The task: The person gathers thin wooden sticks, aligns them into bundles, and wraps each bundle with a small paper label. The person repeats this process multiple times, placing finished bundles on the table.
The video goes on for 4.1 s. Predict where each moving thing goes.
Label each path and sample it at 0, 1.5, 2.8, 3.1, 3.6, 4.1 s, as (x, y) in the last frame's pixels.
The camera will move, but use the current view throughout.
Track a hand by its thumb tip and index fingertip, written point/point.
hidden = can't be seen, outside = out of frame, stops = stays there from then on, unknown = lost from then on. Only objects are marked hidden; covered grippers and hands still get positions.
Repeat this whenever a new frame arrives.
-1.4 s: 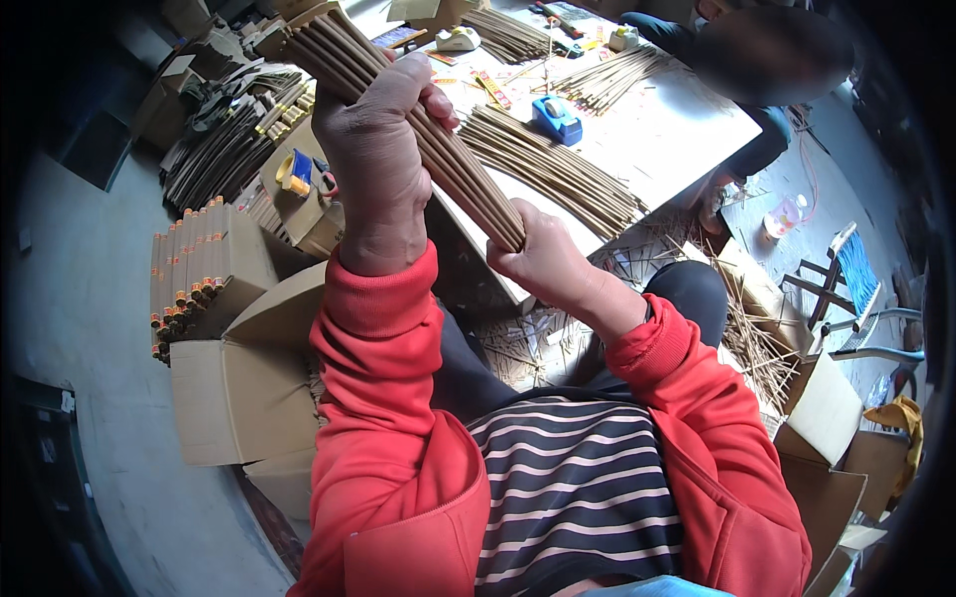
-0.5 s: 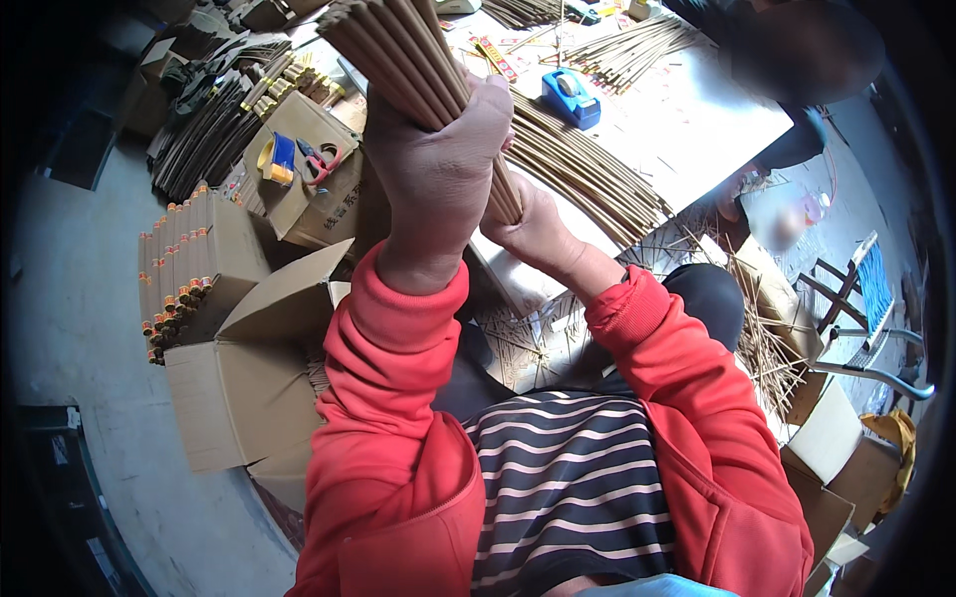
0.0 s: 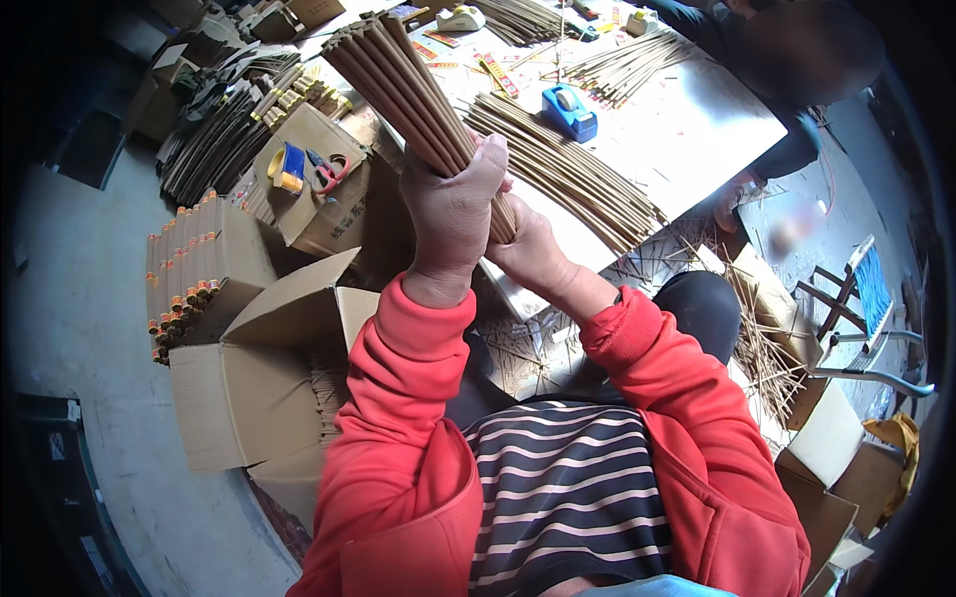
bundle of thin brown sticks: (441, 137) (434, 143) (626, 204) (550, 148) (502, 138) (516, 206)
red and yellow paper label: hidden hidden hidden hidden (632, 106) (575, 227)
left hand: (486, 137)/(465, 133) (545, 266)/(525, 272) (591, 296)/(580, 284) (572, 213)/(559, 208) (536, 191)/(524, 181) (572, 274)/(547, 206)
right hand: (475, 236)/(486, 218) (474, 346)/(475, 296) (789, 132)/(739, 97) (646, 123)/(664, 128) (623, 103)/(628, 97) (611, 239)/(621, 239)

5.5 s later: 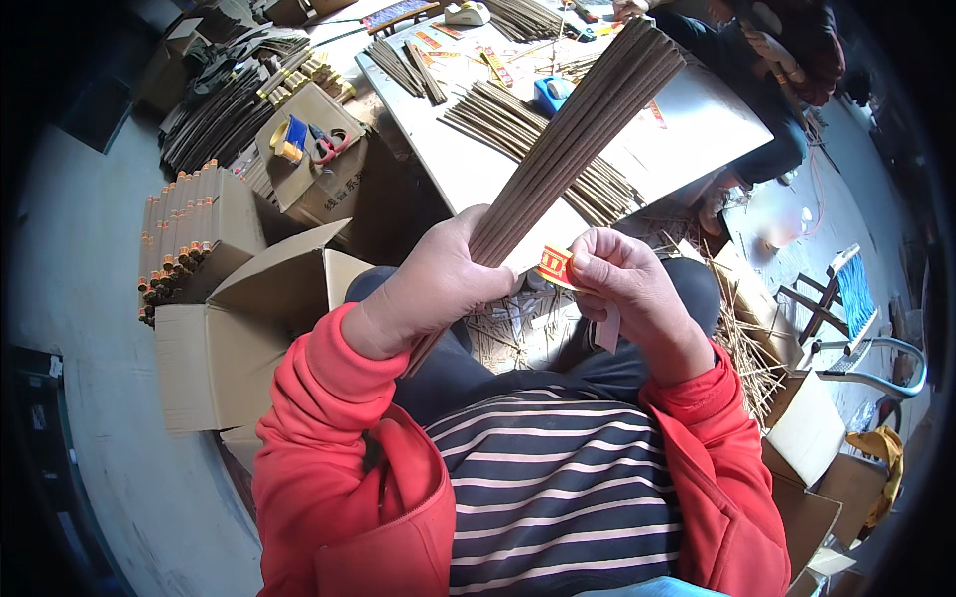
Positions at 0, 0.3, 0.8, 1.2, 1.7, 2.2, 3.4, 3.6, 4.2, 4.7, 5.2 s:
bundle of thin brown sticks: (526, 201) (519, 243) (508, 253) (507, 254) (512, 258) (525, 253) (516, 241) (516, 250) (519, 268) (540, 267) (550, 264)
red and yellow paper label: (559, 269) (504, 266) (494, 269) (492, 270) (500, 271) (516, 267) (509, 257) (509, 265) (508, 283) (525, 281) (535, 277)
left hand: (526, 275)/(521, 240) (511, 311)/(513, 279) (504, 308)/(507, 279) (502, 308)/(506, 281) (511, 310)/(519, 283) (494, 254)/(520, 289) (489, 246)/(515, 271) (489, 258)/(510, 256) (488, 269)/(503, 246) (510, 264)/(533, 261) (518, 255)/(544, 290)
right hand: (576, 256)/(572, 267) (515, 270)/(526, 270) (494, 277)/(523, 280) (484, 275)/(501, 267) (494, 277)/(509, 258) (503, 277)/(516, 255) (505, 270)/(514, 272) (502, 276)/(501, 277) (504, 295)/(489, 288) (517, 298)/(502, 257) (529, 303)/(498, 249)

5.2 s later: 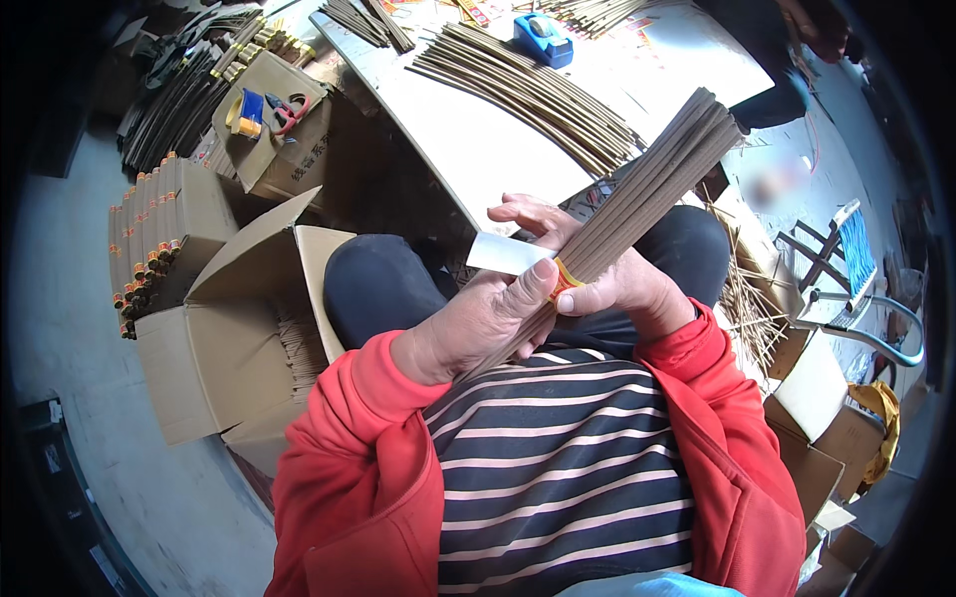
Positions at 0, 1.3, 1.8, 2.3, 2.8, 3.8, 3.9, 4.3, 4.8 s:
bundle of thin brown sticks: (583, 260) (633, 207) (611, 196) (606, 191) (639, 154) outside outside (393, 15) (393, 23)
red and yellow paper label: (563, 279) (598, 247) (595, 244) (590, 223) (620, 196) outside outside (394, 28) (394, 33)
left hand: (542, 253)/(570, 288) (607, 275)/(608, 189) (556, 260)/(576, 178) (575, 252)/(573, 159) (626, 223)/(614, 140) outside/(476, 5) outside/(449, 3) (382, 22)/(407, 30) (383, 29)/(406, 36)
right hand: (558, 317)/(509, 241) (610, 219)/(600, 219) (594, 195)/(591, 187) (600, 224)/(588, 171) (645, 207)/(623, 146) outside outside (506, 4)/(512, 7) (513, 10)/(517, 14)

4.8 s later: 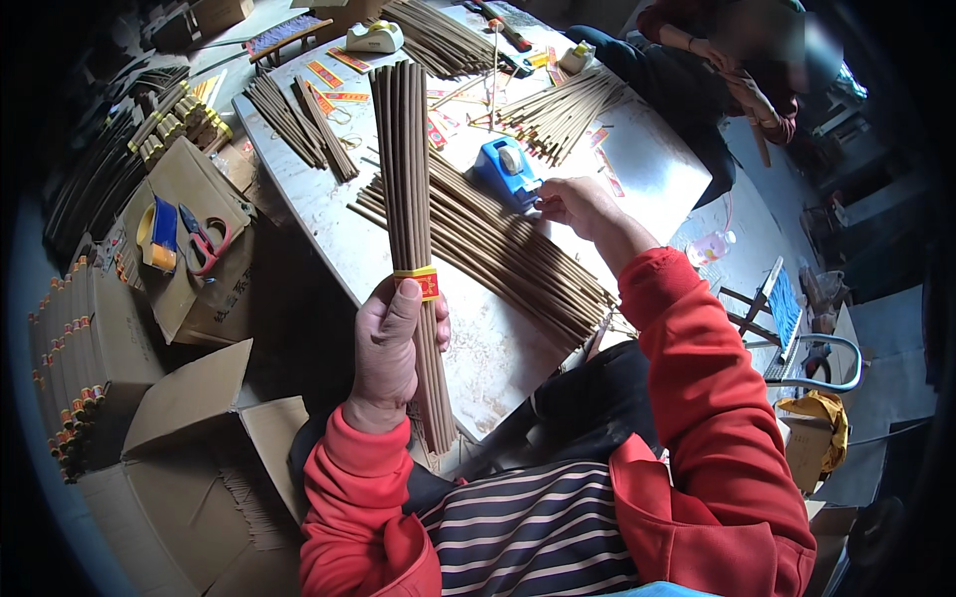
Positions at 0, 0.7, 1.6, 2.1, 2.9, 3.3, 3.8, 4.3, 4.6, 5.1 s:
bundle of thin brown sticks: (412, 257) (373, 298) (331, 356) (344, 357) (334, 388) (338, 380) (378, 351) (336, 396) (314, 408) (317, 519)
red and yellow paper label: (418, 284) (379, 313) (328, 360) (347, 367) (336, 394) (338, 383) (381, 366) (337, 396) (315, 411) (330, 532)
left hand: (405, 281)/(432, 281) (364, 313)/(394, 310) (330, 363)/(358, 367) (335, 378)/(366, 372) (299, 388)/(362, 392) (318, 386)/(358, 379) (345, 359)/(413, 343) (295, 390)/(372, 374) (284, 414)/(342, 397) (309, 547)/(346, 506)
right hand: (537, 187)/(538, 191) (538, 208)/(538, 207) (347, 372)/(351, 365) (359, 370)/(373, 322) (347, 401)/(327, 360) (323, 385)/(329, 367) (376, 382)/(364, 349) (350, 398)/(332, 377) (315, 418)/(311, 397) (372, 571)/(337, 457)

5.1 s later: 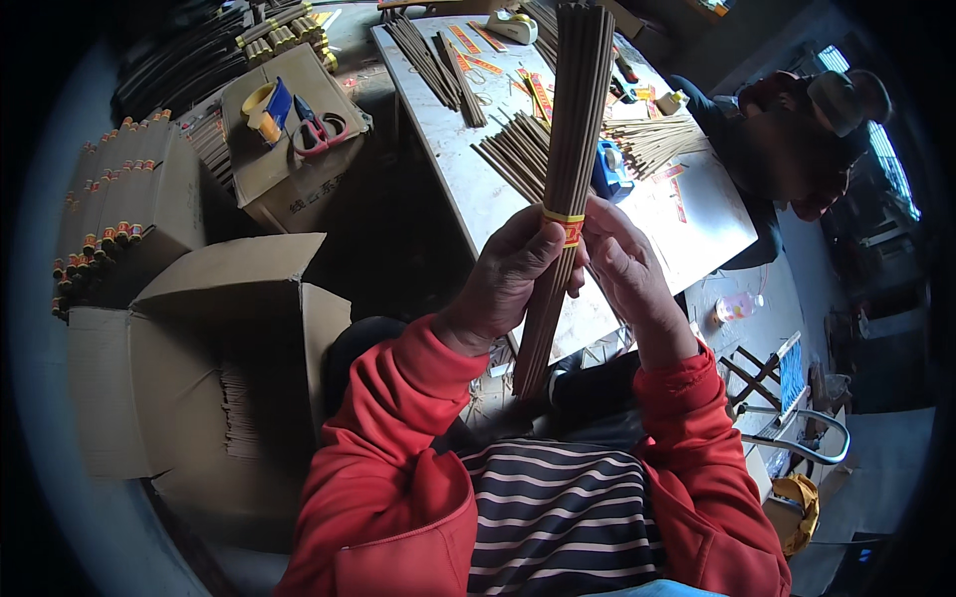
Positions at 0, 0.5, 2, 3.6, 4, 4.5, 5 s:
bundle of thin brown sticks: (565, 209) (762, 255) (823, 540) hidden (903, 436) (884, 471) (851, 495)
red and yellow paper label: (563, 228) (739, 285) (796, 570) hidden hidden hidden hidden
left hand: (549, 228)/(580, 215) (724, 330)/(720, 261) unknown
right hand: (608, 244)/(568, 197) (741, 296)/(726, 247) (777, 560)/(780, 532) unknown

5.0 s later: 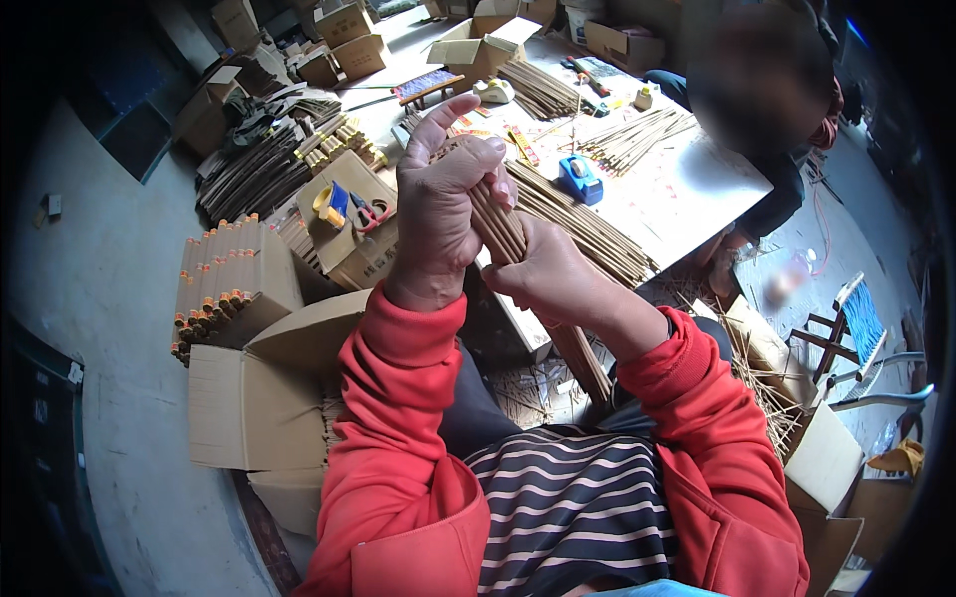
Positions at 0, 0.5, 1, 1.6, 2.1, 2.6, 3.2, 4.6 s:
bundle of thin brown sticks: (511, 257) (517, 237) (496, 184) (597, 301) (543, 425) (542, 378) (549, 292) (516, 285)
red and yellow paper label: hidden hidden hidden hidden (513, 454) (511, 402) (515, 322) (488, 313)
left hand: (495, 145)/(474, 107) (496, 122)/(461, 78) (565, 173)/(534, 153) (599, 336)/(599, 305) (600, 404)/(599, 395) (566, 322)/(585, 352) (558, 259)/(571, 288) (528, 247)/(541, 274)
right hand: (493, 274)/(499, 256) (496, 260)/(502, 239) (495, 241)/(494, 194) (618, 320)/(623, 219) (581, 350)/(584, 351) (571, 318)/(577, 321) (567, 240)/(568, 243) (622, 171)/(623, 182)

